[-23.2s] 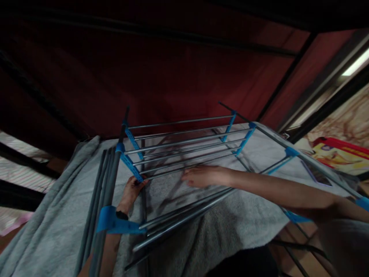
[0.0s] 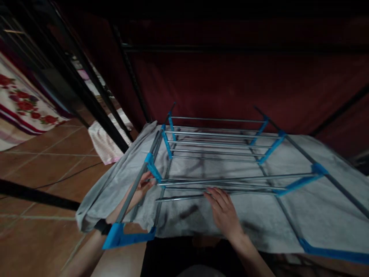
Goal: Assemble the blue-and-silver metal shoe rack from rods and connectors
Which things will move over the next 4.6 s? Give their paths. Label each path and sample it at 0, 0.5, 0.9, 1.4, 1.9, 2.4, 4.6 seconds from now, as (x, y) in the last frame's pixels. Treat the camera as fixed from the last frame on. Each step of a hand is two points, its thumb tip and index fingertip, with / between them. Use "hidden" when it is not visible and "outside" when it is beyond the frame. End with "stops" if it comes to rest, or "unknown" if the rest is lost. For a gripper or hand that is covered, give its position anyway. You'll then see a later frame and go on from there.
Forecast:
silver metal rod: (236, 179) (227, 178) (239, 177) (241, 173) (241, 174) (238, 173) (236, 169)
right hand: (216, 204)/(203, 196) (196, 186)/(189, 179) (199, 181)/(189, 176) (200, 175)/(188, 171) (190, 176)/(181, 170) (174, 174)/(158, 166) (176, 174)/(161, 167)

